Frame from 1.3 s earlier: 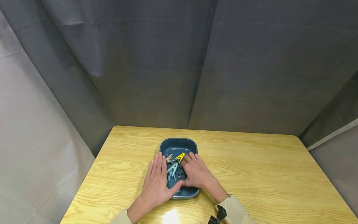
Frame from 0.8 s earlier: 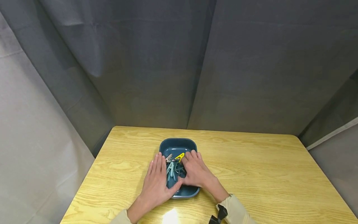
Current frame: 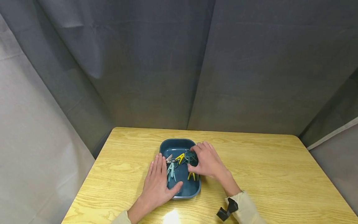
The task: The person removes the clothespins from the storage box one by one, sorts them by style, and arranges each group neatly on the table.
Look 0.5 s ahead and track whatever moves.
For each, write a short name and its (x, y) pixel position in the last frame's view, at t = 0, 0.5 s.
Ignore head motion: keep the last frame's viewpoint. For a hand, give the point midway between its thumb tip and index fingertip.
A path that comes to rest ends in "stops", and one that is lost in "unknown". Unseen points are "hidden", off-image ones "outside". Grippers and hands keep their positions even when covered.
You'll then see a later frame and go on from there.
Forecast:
dark green clip: (191, 157) (202, 149)
right hand: (194, 157) (206, 150)

